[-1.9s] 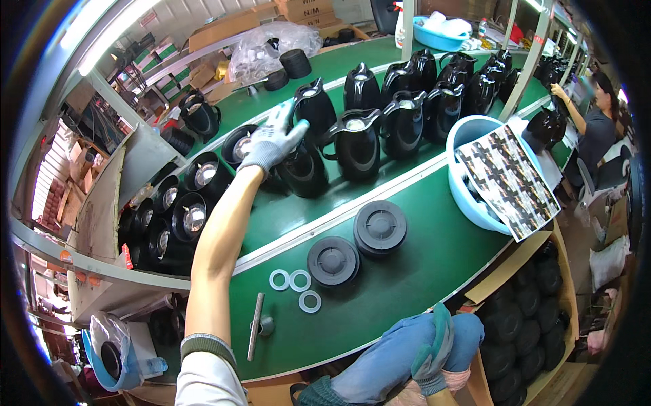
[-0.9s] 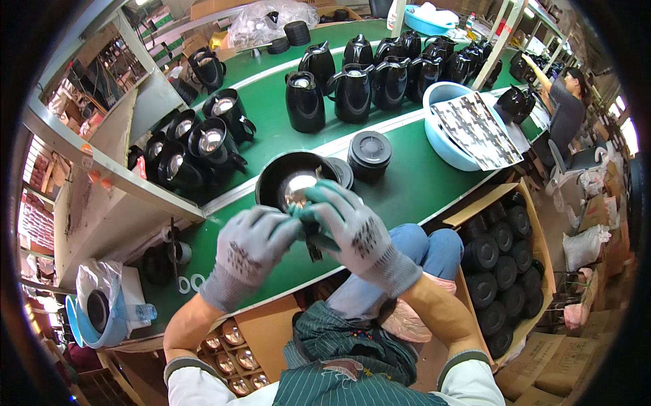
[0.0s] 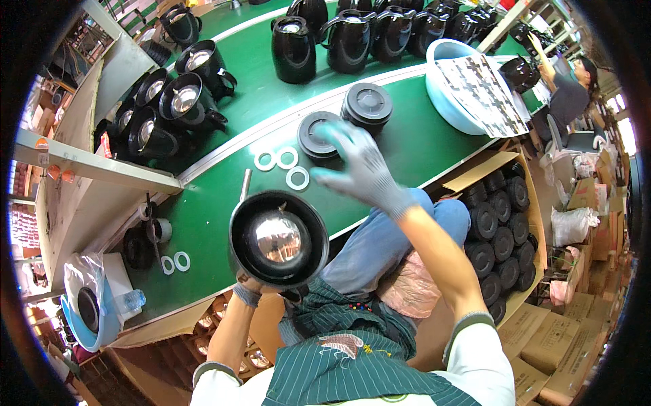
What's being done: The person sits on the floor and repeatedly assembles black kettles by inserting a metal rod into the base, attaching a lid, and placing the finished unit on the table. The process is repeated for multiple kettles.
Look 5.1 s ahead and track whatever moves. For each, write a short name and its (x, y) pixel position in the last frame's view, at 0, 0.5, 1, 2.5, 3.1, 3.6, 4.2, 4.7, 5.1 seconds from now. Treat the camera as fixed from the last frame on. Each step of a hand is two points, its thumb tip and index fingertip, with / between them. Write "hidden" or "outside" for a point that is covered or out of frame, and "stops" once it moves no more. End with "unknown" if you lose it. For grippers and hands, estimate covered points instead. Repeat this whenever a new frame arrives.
black kettle: (278, 242) (276, 234) (310, 248) (366, 262) (349, 250) (338, 235) (361, 251) (388, 273) (389, 271)
round black base lid: (319, 133) (333, 168) (384, 254) (427, 251) (423, 251) (408, 234) (448, 278) (446, 272) (451, 284)
left hand: (280, 247)/(281, 229) (273, 244)/(273, 227) (258, 231)/(271, 221) (325, 269)/(333, 245) (307, 247)/(316, 228) (291, 230)/(310, 216) (306, 234)/(314, 222) (373, 266)/(376, 230) (368, 268)/(405, 237)
right hand: (321, 175)/(326, 130) (331, 219)/(321, 129) (374, 305)/(380, 202) (422, 249)/(419, 214) (419, 269)/(425, 220) (426, 272)/(430, 231) (426, 331)/(467, 259) (450, 274)/(438, 237) (424, 274)/(430, 249)

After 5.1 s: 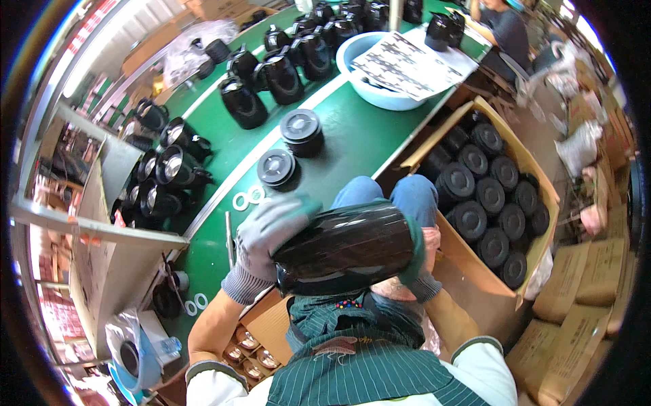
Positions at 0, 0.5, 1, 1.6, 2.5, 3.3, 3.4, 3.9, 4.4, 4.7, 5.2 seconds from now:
black kettle: (344, 249) (298, 253) (230, 214) (234, 119) (229, 107) stops
black kettle: (183, 139) (183, 139) (183, 139) (183, 139) (180, 134) (227, 185) (241, 201) (254, 257) (245, 265) (247, 279) (257, 281)
round black base lid: (409, 242) (397, 245) (330, 196) hidden hidden hidden hidden hidden hidden hidden hidden
round black base lid: (276, 166) (276, 166) (276, 166) (276, 166) (276, 166) (276, 166) (276, 166) (276, 166) (280, 173) (284, 172) (280, 207)
left hand: (299, 241)/(303, 203) (272, 259)/(263, 216) (229, 237)/(199, 190) (242, 132)/(246, 93) (217, 133)/(201, 118) (239, 220)/(238, 203) (243, 240)/(234, 218) (271, 281)/(266, 258) (272, 265)/(264, 243) (282, 260)/(271, 241) (284, 259)/(272, 238)
right hand: (395, 246)/(393, 222) (388, 242)/(384, 201) (348, 215)/(343, 180) (367, 206)/(365, 191) (354, 207)/(353, 195) (266, 212)/(242, 187) (284, 232)/(266, 211) (288, 281)/(275, 259) (295, 190)/(265, 150) (302, 184)/(268, 154) (299, 246)/(264, 175)

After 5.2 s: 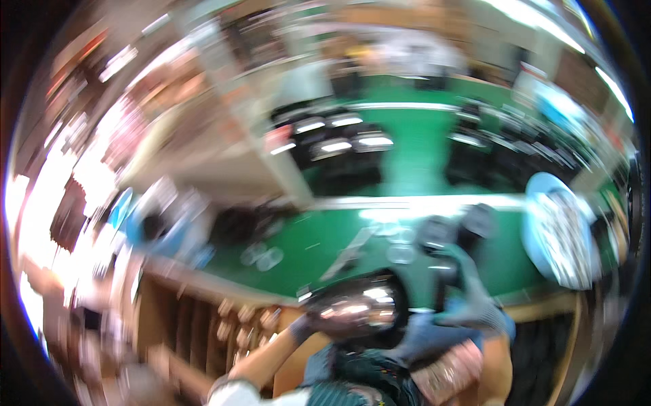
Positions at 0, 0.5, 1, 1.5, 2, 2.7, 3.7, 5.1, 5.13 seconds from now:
black kettle: (356, 309) (409, 321) (384, 317) (388, 332) (424, 325) (438, 338) (399, 319) (422, 313) (419, 314)
round black base lid: (444, 284) (464, 338) (458, 344) (437, 351) (463, 322) (482, 353) (443, 336) (479, 337) (477, 339)
left hand: (389, 309)/(393, 285) (422, 307)/(428, 283) (380, 316)/(390, 300) (360, 315)/(372, 298) (385, 304)/(387, 278) (396, 294)/(401, 278) (356, 278)/(382, 285) (377, 293)/(387, 283) (371, 293)/(383, 286)
right hand: (432, 324)/(447, 246) (439, 376)/(478, 294) (430, 392)/(478, 299) (410, 394)/(456, 306) (457, 326)/(459, 289) (458, 369)/(501, 319) (428, 383)/(478, 332) (451, 389)/(488, 330) (446, 395)/(491, 334)

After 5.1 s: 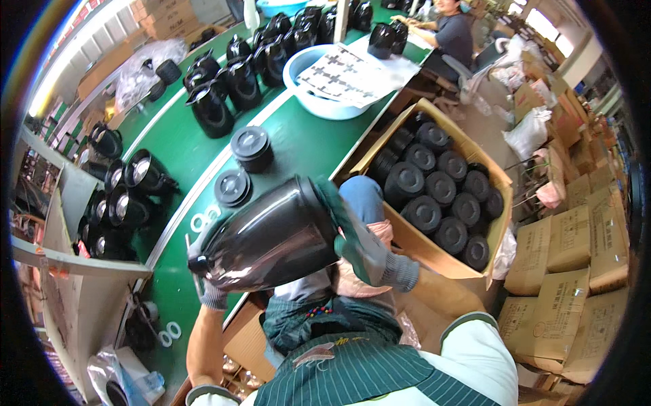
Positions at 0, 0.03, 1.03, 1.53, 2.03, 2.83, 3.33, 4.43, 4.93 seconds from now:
black kettle: (267, 235) (265, 238) (328, 246) (327, 279) (327, 289) (332, 293) (332, 293) (331, 284) (268, 239)
round black base lid: (321, 213) (316, 216) (341, 203) (331, 262) (333, 271) (330, 280) (330, 280) (330, 275) (299, 188)
metal T-handle wrench: (190, 252) (190, 252) (190, 252) (193, 260) (344, 240) (332, 253) (321, 255) (204, 247) (205, 258)
left hand: (230, 251)/(234, 238) (228, 255)/(236, 243) (310, 287)/(303, 258) (215, 262)/(190, 260) (330, 271)/(316, 231) (325, 255)/(315, 229) (324, 211)/(339, 198) (210, 256)/(197, 253) (282, 276)/(245, 254)
right hand: (342, 273)/(324, 202) (339, 281)/(322, 202) (366, 191)/(345, 190) (334, 252)/(320, 237) (367, 223)/(333, 213) (339, 208)/(324, 207) (367, 323)/(365, 306) (335, 314)/(335, 264) (349, 211)/(356, 185)

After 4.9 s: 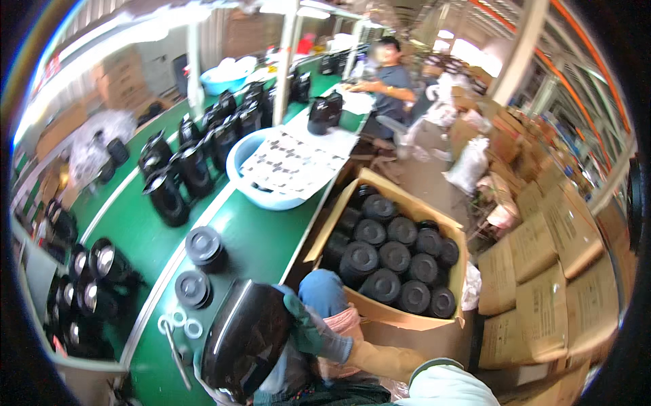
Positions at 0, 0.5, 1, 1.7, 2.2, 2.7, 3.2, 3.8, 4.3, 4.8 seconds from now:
black kettle: (244, 340) (108, 174) (145, 197) stops
black kettle: (112, 264) (112, 264) (110, 252) (143, 269) (230, 318) (242, 385) (240, 403) (243, 394) (242, 383) (256, 365)
round black base lid: (192, 288) (192, 288) (192, 288) (192, 288) (192, 288) (192, 288) (194, 292) (182, 294) (266, 378) (313, 361)
left hand: (265, 373)/(229, 360) (114, 193)/(97, 181) (139, 227)/(134, 214) (147, 304)/(141, 288) (162, 354)/(153, 338) (226, 385)/(218, 365) outside/(226, 395) (225, 404)/(215, 387) (235, 381)/(237, 361) (241, 371)/(239, 351)
right hand: (316, 307)/(318, 280) (293, 286)/(262, 299) (295, 289)/(268, 300) (199, 331)/(168, 288) (265, 350)/(263, 328) (282, 405)/(271, 393) (221, 309)/(182, 272) (203, 307)/(167, 281) outside/(250, 361) (333, 403)/(300, 334)

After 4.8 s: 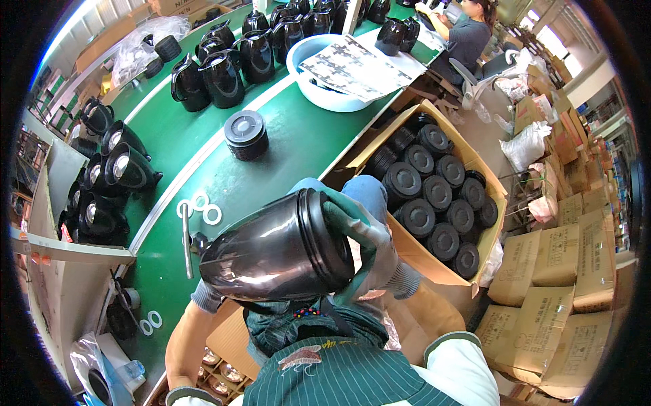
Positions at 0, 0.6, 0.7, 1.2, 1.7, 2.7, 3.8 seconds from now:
black kettle: (267, 252) (244, 245) (244, 240) (252, 253) (251, 254) (245, 246) (345, 245)
round black base lid: (328, 240) (313, 214) (307, 210) (308, 236) (315, 242) (303, 229) (366, 207)
left hand: (249, 256)/(254, 236) (220, 248)/(206, 233) (227, 241)/(214, 221) (245, 261)/(253, 245) (210, 255)/(219, 232) (218, 248)/(220, 231) (301, 296)/(314, 266)
right hand: (333, 306)/(322, 206) (330, 228)/(312, 165) (326, 231)/(310, 163) (326, 286)/(308, 180) (320, 298)/(310, 207) (306, 263)/(291, 198) (382, 209)/(363, 190)

